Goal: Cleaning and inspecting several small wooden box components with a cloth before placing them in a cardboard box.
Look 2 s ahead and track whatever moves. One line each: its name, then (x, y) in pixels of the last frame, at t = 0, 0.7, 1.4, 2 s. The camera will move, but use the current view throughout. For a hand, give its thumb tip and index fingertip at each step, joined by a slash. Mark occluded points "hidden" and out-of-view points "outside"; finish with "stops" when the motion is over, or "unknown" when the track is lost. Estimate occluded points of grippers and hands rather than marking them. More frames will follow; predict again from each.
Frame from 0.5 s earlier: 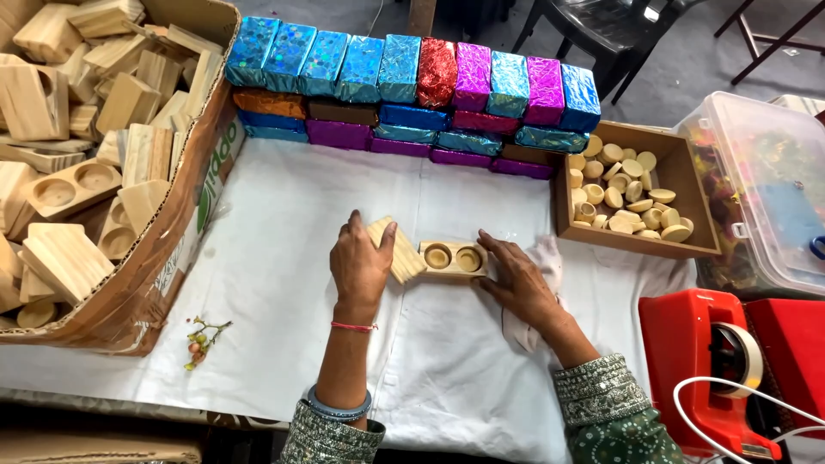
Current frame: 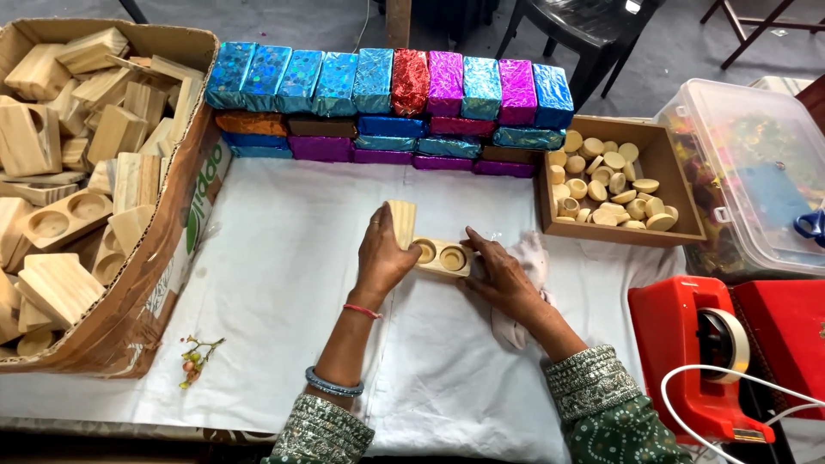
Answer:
plain wooden block lid: (402, 224) (441, 262) (420, 244) (420, 242)
wooden base with two round recesses: (440, 256) (431, 258) (422, 259) (421, 258)
left hand: (416, 244)/(384, 202) (435, 289)/(432, 247) (410, 270)/(406, 227) (403, 268)/(398, 226)
right hand: (463, 284)/(469, 228) (457, 285)/(458, 227) (441, 269)/(445, 226) (446, 265)/(449, 229)

